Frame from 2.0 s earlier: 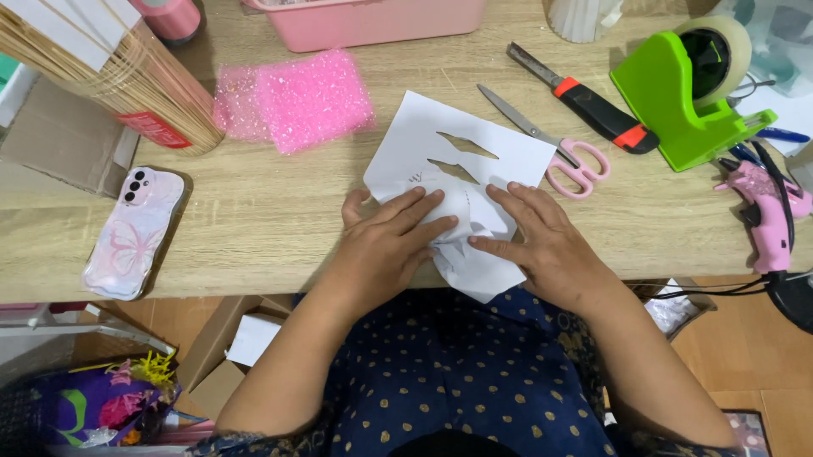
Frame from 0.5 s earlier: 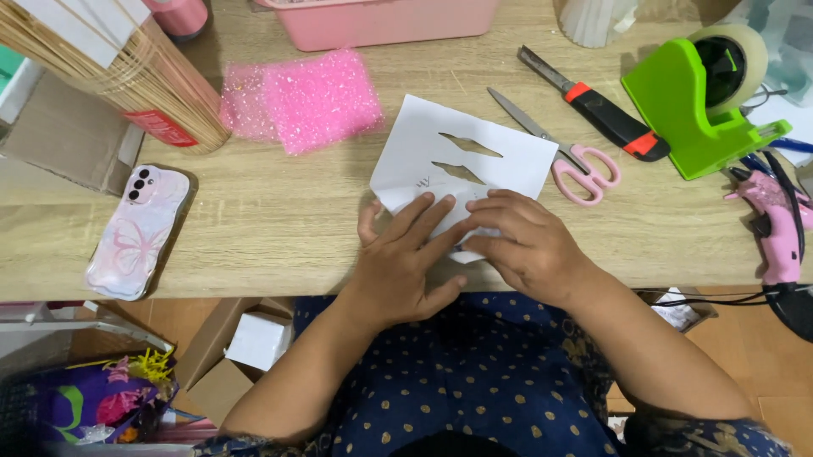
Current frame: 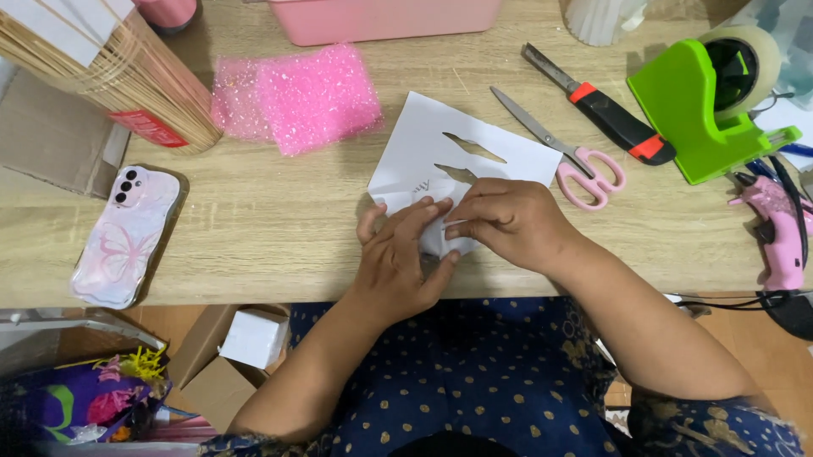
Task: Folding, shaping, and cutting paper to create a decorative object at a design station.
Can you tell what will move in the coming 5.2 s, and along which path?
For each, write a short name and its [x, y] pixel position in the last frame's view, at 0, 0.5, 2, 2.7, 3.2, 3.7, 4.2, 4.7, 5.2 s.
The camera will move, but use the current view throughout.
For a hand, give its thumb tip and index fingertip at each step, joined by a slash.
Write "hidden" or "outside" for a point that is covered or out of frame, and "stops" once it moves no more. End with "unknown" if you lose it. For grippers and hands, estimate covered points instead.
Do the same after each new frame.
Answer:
white paper sheet with diamond cutouts: [464, 166] [449, 167] [483, 219] [487, 222] [486, 219] [474, 231] [463, 242] [470, 236] [468, 251]
left hand: [458, 252]/[436, 213] [458, 252]/[451, 229] [442, 260]/[428, 231] [442, 260]/[431, 234] [446, 261]/[431, 234] [445, 259]/[423, 230] [445, 258]/[423, 231] [438, 261]/[422, 229] [406, 234]/[420, 205]
right hand: [451, 223]/[447, 220] [446, 213]/[450, 166] [794, 113]/[779, 123] [807, 136]/[811, 153] [743, 165]/[746, 181] [491, 227]/[494, 224] [446, 222]/[467, 216] [478, 193]/[486, 163] [454, 179]/[437, 128]

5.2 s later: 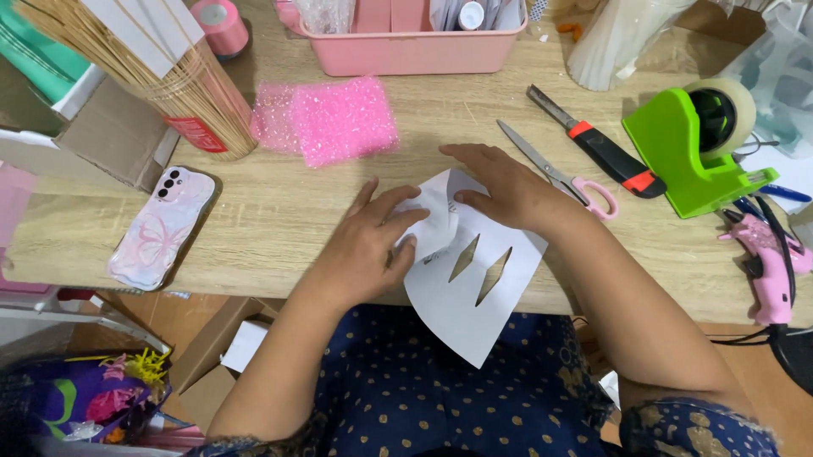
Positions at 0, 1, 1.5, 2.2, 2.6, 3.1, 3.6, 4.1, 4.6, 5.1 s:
white paper sheet with diamond cutouts: [467, 260] [471, 263] [472, 264] [477, 266] [480, 266] [479, 256] [476, 258] [473, 249] [479, 228] [479, 230]
left hand: [412, 240]/[426, 215] [437, 236]/[436, 195] [433, 237]/[432, 196] [436, 233]/[424, 165] [438, 224]/[429, 186] [431, 221]/[425, 180] [428, 214]/[432, 180] [443, 207]/[443, 175] [436, 227]/[440, 174] [419, 247]/[438, 173]
right hand: [458, 195]/[447, 151] [464, 192]/[463, 161] [458, 184]/[455, 187] [435, 206]/[438, 189] [446, 211]/[453, 183] [507, 219]/[491, 209] [492, 241]/[490, 207] [465, 359]/[455, 301] [418, 324]/[414, 267] [476, 316]/[444, 291]

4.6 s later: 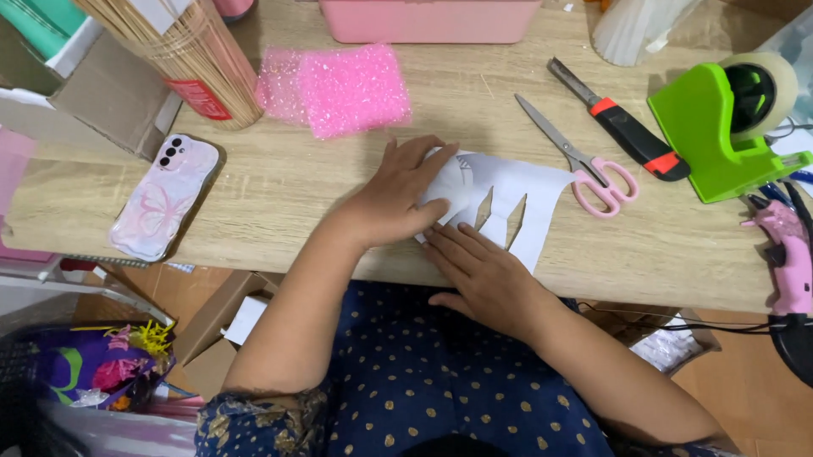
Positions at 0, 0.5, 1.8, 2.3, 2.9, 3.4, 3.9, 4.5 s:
white paper sheet with diamond cutouts: [492, 207] [492, 209] [459, 200] [467, 185] [467, 196] stops
left hand: [448, 205]/[452, 149] [428, 225]/[451, 148] [450, 231]/[446, 171] [455, 230]/[448, 160] [454, 235]/[464, 168] [452, 245]/[450, 159] [456, 243]/[452, 171] [464, 236]/[462, 172]
right hand: [425, 303]/[423, 245] [484, 297]/[454, 271] [445, 155]/[445, 151] [482, 138]/[487, 137] [467, 151]/[463, 152] [470, 155]/[464, 150] [463, 156]/[459, 154] [458, 152]/[458, 126]

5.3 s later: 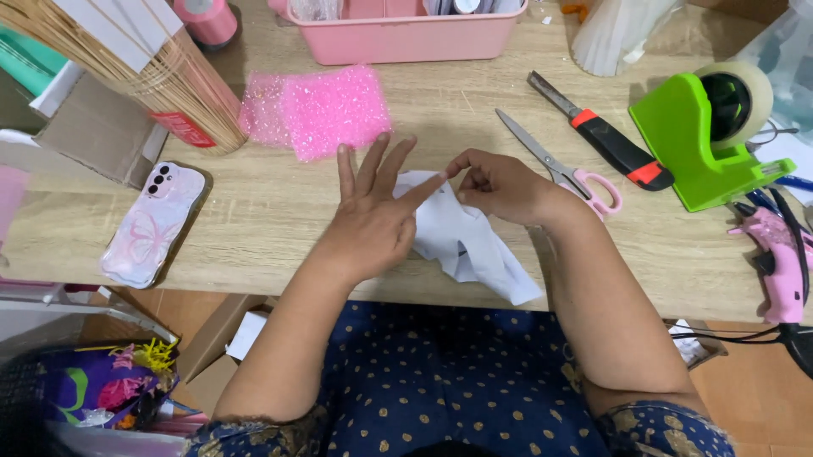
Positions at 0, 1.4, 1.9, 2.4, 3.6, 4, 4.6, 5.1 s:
white paper sheet with diamond cutouts: [460, 236] [417, 233] stops
left hand: [407, 217]/[439, 182] [427, 219]/[419, 204] [430, 217]/[420, 200] [430, 216]/[418, 201] [426, 229]/[420, 203] stops
right hand: [464, 195]/[451, 181] [612, 163]/[628, 136] [757, 145]/[761, 153] [740, 199]/[739, 225] [433, 214]/[450, 218] [436, 205]/[449, 206] [437, 198]/[463, 181] [458, 201]/[459, 176]

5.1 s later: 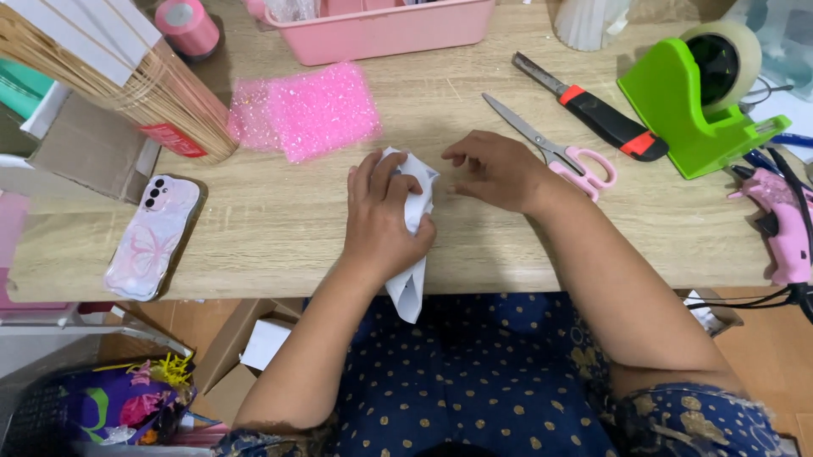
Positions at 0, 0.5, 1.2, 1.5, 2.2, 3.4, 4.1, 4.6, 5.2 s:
white paper sheet with diamond cutouts: [413, 226] [413, 226] [419, 195] [412, 199] [460, 79] [458, 103] [437, 99] [473, 148] [454, 108]
left hand: [421, 219]/[414, 195] [423, 217]/[415, 193] [402, 211]/[376, 198] [387, 191]/[373, 190] [447, 100]/[433, 76] [446, 106]/[437, 102] [407, 94]/[418, 73] [471, 158]/[467, 160] [441, 113]/[432, 100]
right hand: [453, 189]/[452, 164] [427, 197]/[429, 176] [501, 129]/[507, 96] [444, 222]/[473, 210] [447, 125]/[455, 75] [453, 124]/[456, 91] [458, 157]/[492, 41] [467, 158]/[476, 80] [468, 120]/[480, 72]

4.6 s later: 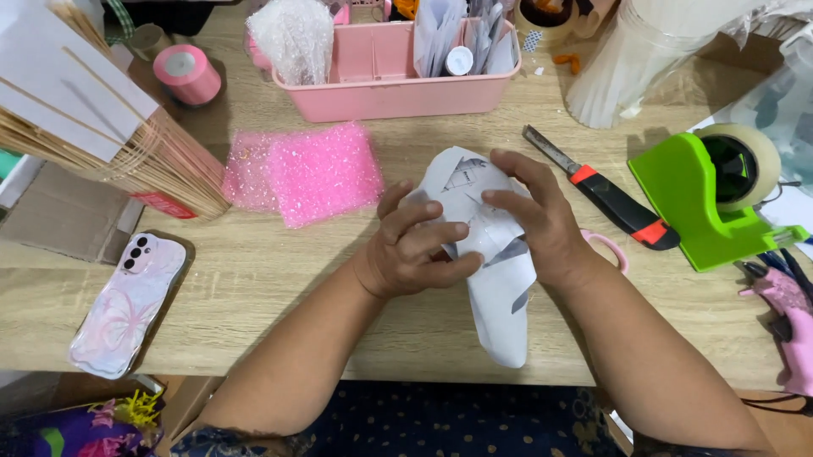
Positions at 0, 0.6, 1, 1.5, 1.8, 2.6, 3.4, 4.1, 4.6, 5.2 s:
white paper sheet with diamond cutouts: [485, 241] [465, 190] [470, 195] [463, 188] [467, 196] [481, 205] [520, 233] [540, 225] [530, 234] [513, 198]
left hand: [483, 253]/[480, 261] [452, 196]/[442, 179] [453, 193]/[440, 195] [443, 186]/[435, 195] [449, 192]/[436, 202] [462, 205]/[449, 198] [479, 244]/[466, 184] [497, 256]/[485, 197] [498, 248]/[487, 195] [458, 225]/[451, 172]
right hand: [475, 240]/[493, 175] [479, 205]/[493, 153] [476, 204]/[480, 180] [475, 192]/[468, 178] [479, 195]/[477, 176] [470, 219]/[475, 196] [472, 235]/[481, 193] [489, 218]/[495, 201] [490, 220]/[491, 209] [522, 228]/[614, 137]

